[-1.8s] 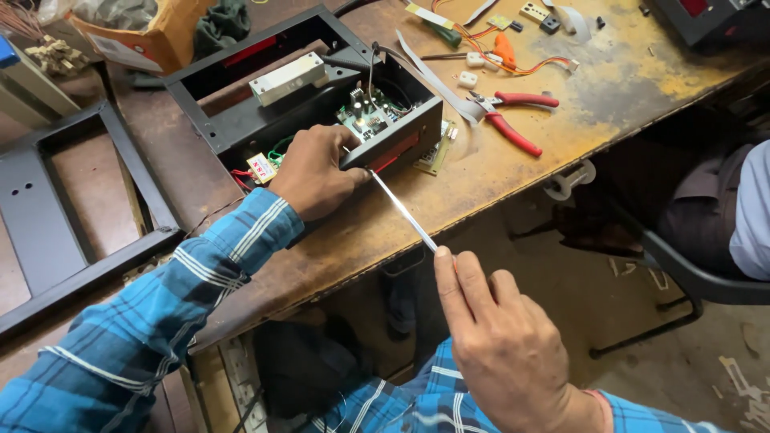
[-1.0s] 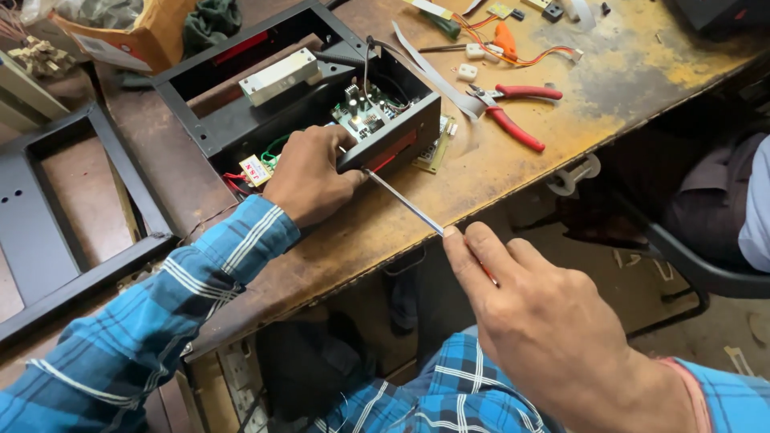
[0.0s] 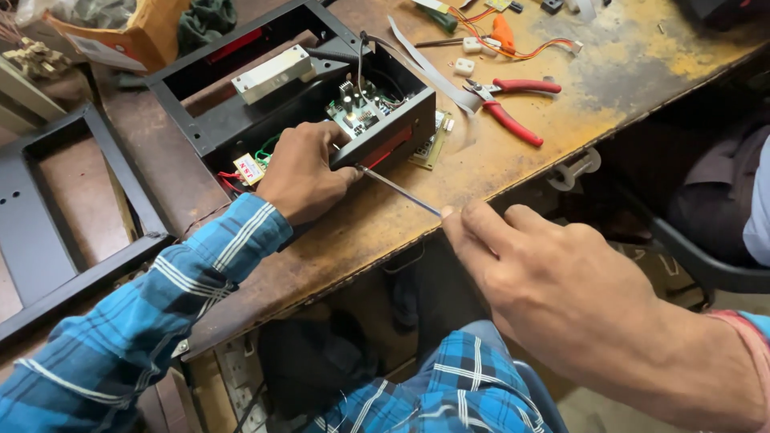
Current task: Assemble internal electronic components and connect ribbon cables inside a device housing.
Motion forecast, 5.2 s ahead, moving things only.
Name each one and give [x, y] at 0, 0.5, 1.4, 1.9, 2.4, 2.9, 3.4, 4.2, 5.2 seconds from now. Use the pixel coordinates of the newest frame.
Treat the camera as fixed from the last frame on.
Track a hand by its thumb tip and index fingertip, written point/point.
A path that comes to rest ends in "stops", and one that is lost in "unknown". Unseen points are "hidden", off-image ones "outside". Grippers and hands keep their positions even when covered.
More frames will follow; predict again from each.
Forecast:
red-handled screwdriver: [450, 220] [459, 227] [461, 243] [449, 256] [440, 264] [449, 252] [449, 254] [457, 229] [463, 231]
right hand: [503, 284]/[469, 216] [464, 245]/[463, 217] [485, 279]/[475, 245] [470, 297]/[463, 259] [463, 305]/[457, 261] [471, 292]/[464, 254] [473, 293]/[467, 252] [488, 253]/[479, 236] [468, 253]/[478, 251]

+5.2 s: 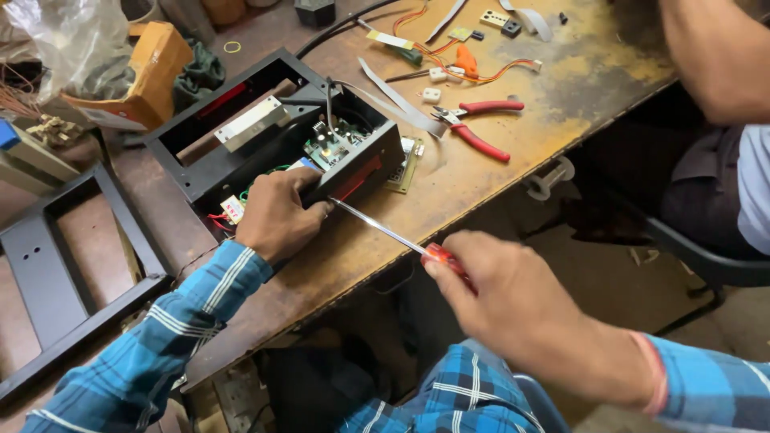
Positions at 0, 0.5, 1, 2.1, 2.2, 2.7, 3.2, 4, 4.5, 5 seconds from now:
red-handled screwdriver: [425, 251] [427, 254] [426, 253] [415, 257] [414, 256] [421, 256] [427, 256] [423, 264] stops
left hand: [328, 205]/[321, 181] [329, 206]/[323, 183] [326, 205]/[323, 179] [337, 208]/[340, 191] [338, 206]/[337, 185] [333, 203]/[324, 180] [333, 206]/[326, 186] [325, 209]/[321, 183] stops
right hand: [430, 272]/[442, 270] [436, 260]/[437, 271] [440, 235]/[430, 267] [411, 265]/[399, 264] [407, 260]/[404, 281] [417, 252]/[414, 267] [426, 234]/[397, 250] [404, 235]/[387, 254] [372, 229]/[370, 250] [362, 227]/[360, 240]

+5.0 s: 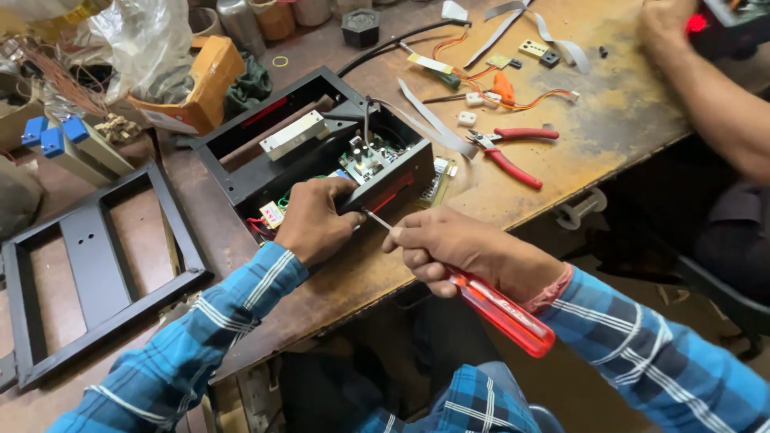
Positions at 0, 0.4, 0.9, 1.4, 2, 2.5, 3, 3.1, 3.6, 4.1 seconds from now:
red-handled screwdriver: [450, 275] [449, 273] [521, 368] [457, 415] [462, 289] [452, 281] [446, 283] [447, 282] [462, 265] [467, 262]
black metal device housing with electronics: [310, 161] [309, 163] [302, 167] [301, 171] stops
left hand: [360, 217]/[357, 192] [355, 218]/[353, 194] [370, 210]/[370, 179] [348, 226]/[353, 196] [391, 207]/[388, 178] [395, 201]/[390, 176] [391, 198]/[391, 174] [391, 198]/[391, 174] [390, 202]/[391, 175] [379, 179]/[377, 182]
right hand: [396, 233]/[392, 246] [416, 227]/[412, 230] [488, 313]/[464, 316] [483, 418]/[474, 375] [469, 316]/[481, 282] [460, 303]/[471, 277] [449, 307]/[462, 277] [448, 307]/[461, 274] [480, 278]/[476, 279] [479, 276]/[479, 278]

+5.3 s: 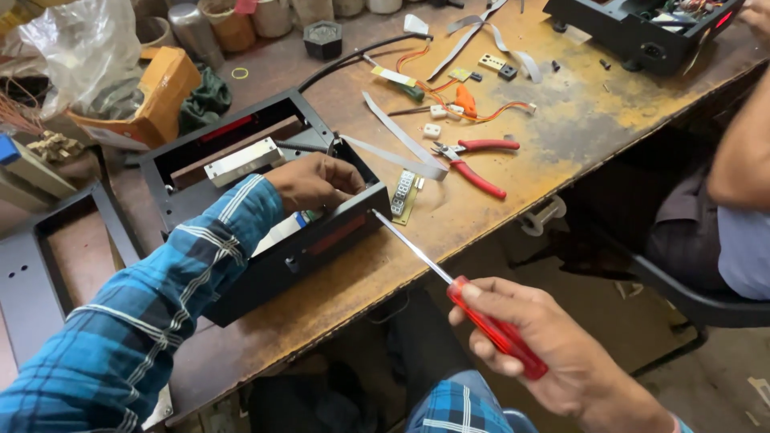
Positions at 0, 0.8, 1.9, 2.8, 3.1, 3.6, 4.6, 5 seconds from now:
red-handled screwdriver: [452, 284] [443, 299] [459, 299] [447, 296] [450, 299] [447, 298] [446, 279] [442, 293]
left hand: [354, 206]/[364, 202] [337, 204]/[357, 198] [353, 198]/[360, 197] [349, 204]/[364, 197] [347, 203]/[364, 196] [347, 206]/[365, 199] [335, 206]/[374, 193] [371, 228]/[382, 212]
right hand: [473, 287]/[459, 298] [460, 308]/[440, 307] [470, 313]/[460, 291] [454, 318]/[460, 280] [456, 322]/[462, 285] [452, 321]/[456, 281] [455, 302]/[461, 273] [447, 315]/[459, 274]

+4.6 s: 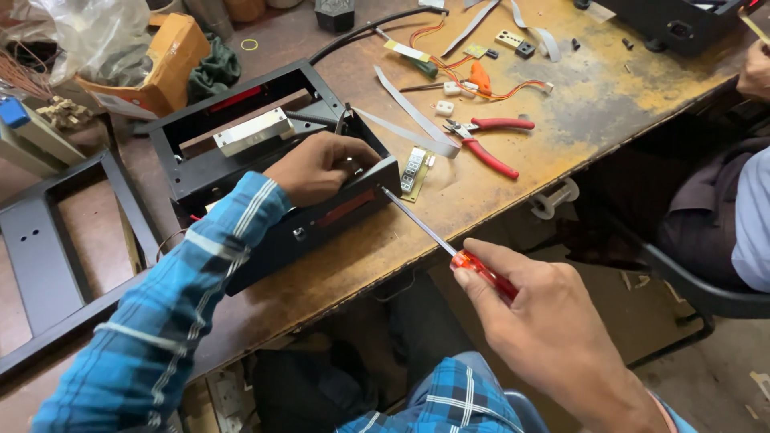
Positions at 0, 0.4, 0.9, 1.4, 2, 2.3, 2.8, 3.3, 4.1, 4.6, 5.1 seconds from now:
red-handled screwdriver: [455, 254] [451, 267] [443, 270] [454, 265] [453, 252] [455, 250] [460, 253] [470, 256] [461, 279] [448, 289] [441, 295]
left hand: [344, 180]/[383, 168] [379, 203]/[391, 187] [371, 200]/[370, 156] [362, 183]/[366, 159] [365, 171]/[371, 173] [407, 138]/[387, 178] [396, 157]/[362, 186] [395, 162]/[379, 178] [377, 201]/[380, 181] [379, 198]/[377, 179] [374, 205]/[371, 182]
right hand: [463, 276]/[470, 248] [455, 288]/[468, 249] [449, 293]/[455, 260] [473, 259]/[454, 262] [458, 271]/[447, 248] [459, 269]/[446, 246] [461, 269]/[448, 249] [493, 247]/[475, 267] [476, 266]/[447, 271] [435, 258]/[430, 276] [435, 259]/[418, 279]

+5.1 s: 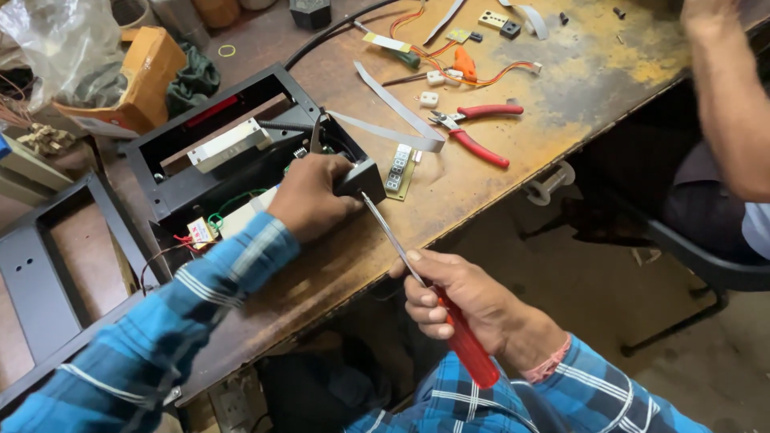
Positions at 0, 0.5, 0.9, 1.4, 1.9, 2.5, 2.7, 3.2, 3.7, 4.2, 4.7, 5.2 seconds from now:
red-handled screwdriver: [425, 286] [453, 400] [476, 354] [439, 295] [427, 281] [451, 248] [450, 239] [436, 245] [424, 254] [453, 260] [456, 265] [466, 267]
black metal device housing with electronics: [249, 176] [257, 177] [258, 179] [252, 177] [250, 174] [250, 175] [249, 174] [247, 175] [243, 173] [253, 173] [258, 175] [268, 173]
left hand: [355, 200]/[351, 177] [301, 172]/[309, 199] [343, 211]/[338, 187] [353, 209]/[349, 177] [355, 199]/[352, 172] [360, 197]/[355, 174] [358, 196]/[354, 172] [353, 196]/[352, 172] [349, 197]/[353, 171] [360, 190]/[360, 167] [367, 195]/[366, 172] [376, 191]/[373, 169]
right hand: [417, 251]/[402, 273] [455, 426]/[434, 385] [486, 385]/[478, 337] [446, 317]/[437, 274] [431, 296]/[425, 259] [464, 274]/[446, 240] [471, 270]/[450, 232] [451, 278]/[439, 238] [440, 284]/[427, 240] [465, 250]/[460, 272] [457, 252]/[457, 286] [459, 262]/[452, 276]

